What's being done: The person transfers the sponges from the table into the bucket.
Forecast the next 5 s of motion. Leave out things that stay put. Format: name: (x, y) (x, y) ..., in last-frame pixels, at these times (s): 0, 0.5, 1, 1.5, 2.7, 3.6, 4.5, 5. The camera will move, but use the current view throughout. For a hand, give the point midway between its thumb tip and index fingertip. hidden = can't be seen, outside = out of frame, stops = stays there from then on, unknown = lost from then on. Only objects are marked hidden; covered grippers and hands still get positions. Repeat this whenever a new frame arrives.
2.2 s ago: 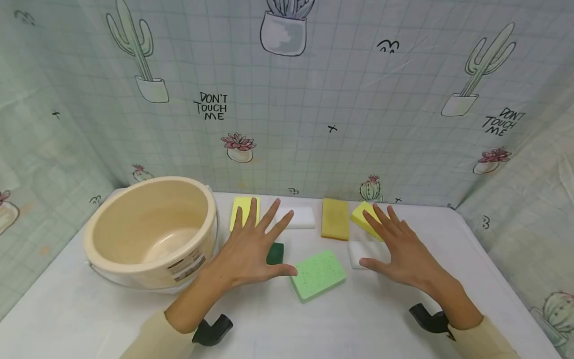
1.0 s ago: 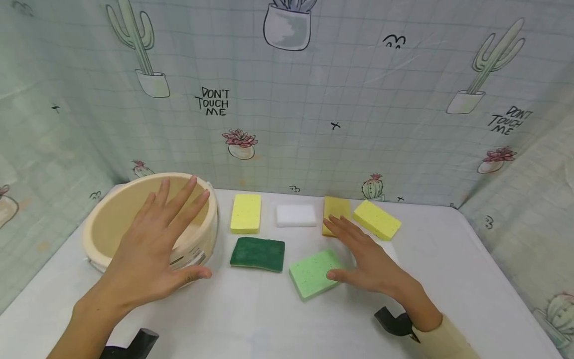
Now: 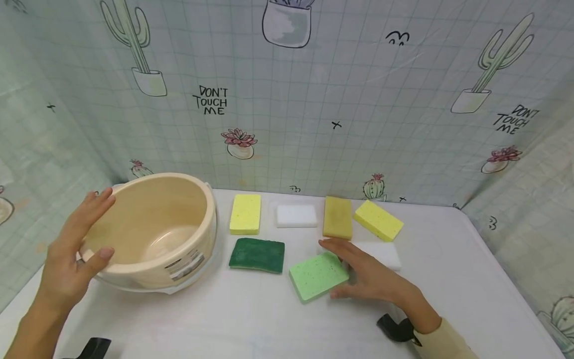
light green sponge: (318, 275) (318, 276) (316, 284) (315, 283) (298, 263) (254, 225) (181, 201) (151, 203)
left hand: (111, 221) (95, 220) stops
right hand: (324, 270) (327, 274) (328, 284) (328, 286) (313, 265) (273, 229) (201, 204) (172, 202)

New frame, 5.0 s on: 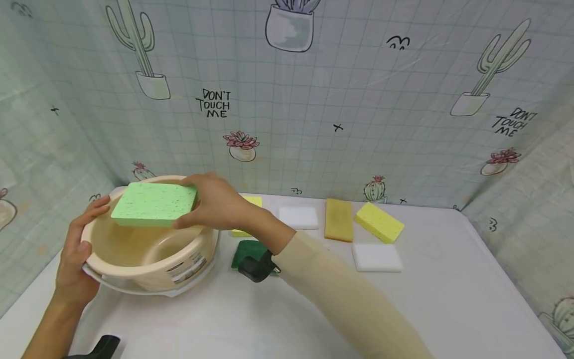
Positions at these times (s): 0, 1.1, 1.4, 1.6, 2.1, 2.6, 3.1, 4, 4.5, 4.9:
light green sponge: (155, 204) (149, 207) (150, 207) (171, 227) (180, 236) stops
right hand: (175, 204) (166, 207) (167, 207) (168, 206) (171, 206) (214, 202) (233, 210) (271, 253) (273, 257) (274, 260)

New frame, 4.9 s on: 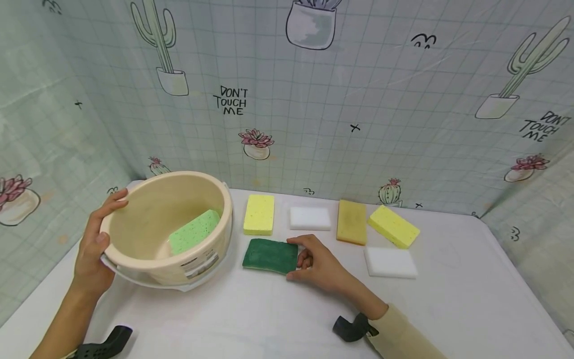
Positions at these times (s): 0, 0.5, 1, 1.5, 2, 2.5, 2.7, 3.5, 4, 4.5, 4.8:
dark green scouring sponge: (270, 255) (271, 256) (271, 254) (272, 253) (270, 254) (278, 221) (272, 212) (197, 204) (170, 212) (158, 216) (151, 214)
right hand: (286, 260) (286, 261) (288, 259) (289, 255) (289, 254) (299, 225) (293, 217) (226, 202) (192, 205) (179, 208) (173, 205)

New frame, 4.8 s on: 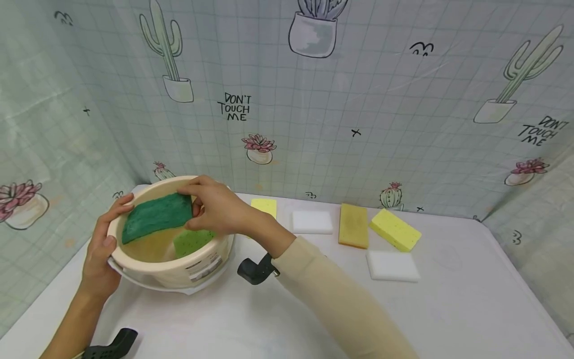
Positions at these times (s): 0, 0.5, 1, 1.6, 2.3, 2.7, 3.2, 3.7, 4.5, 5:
dark green scouring sponge: (158, 216) (180, 220) (170, 220) (194, 230) stops
right hand: (178, 208) (175, 207) (172, 210) (199, 199) (244, 199) (253, 212) (258, 218) (259, 222) stops

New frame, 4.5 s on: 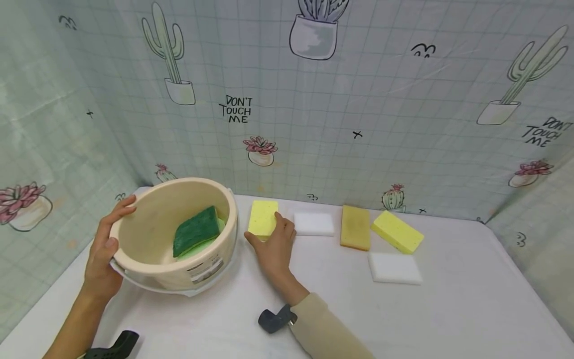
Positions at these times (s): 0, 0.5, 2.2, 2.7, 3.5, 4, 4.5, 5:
yellow sponge: (263, 219) (262, 220) (259, 213) (262, 205) (254, 185) (220, 184) (194, 193) (183, 205)
right hand: (259, 224) (260, 224) (260, 223) (264, 213) (260, 193) (231, 193) (209, 199) (204, 202)

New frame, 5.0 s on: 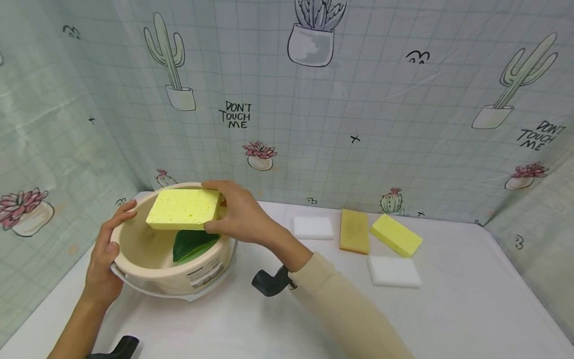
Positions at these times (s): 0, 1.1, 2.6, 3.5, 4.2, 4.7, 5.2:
yellow sponge: (184, 208) (171, 215) (180, 252) stops
right hand: (204, 205) (188, 209) (253, 206) (308, 220) (319, 228) (323, 231) (325, 231)

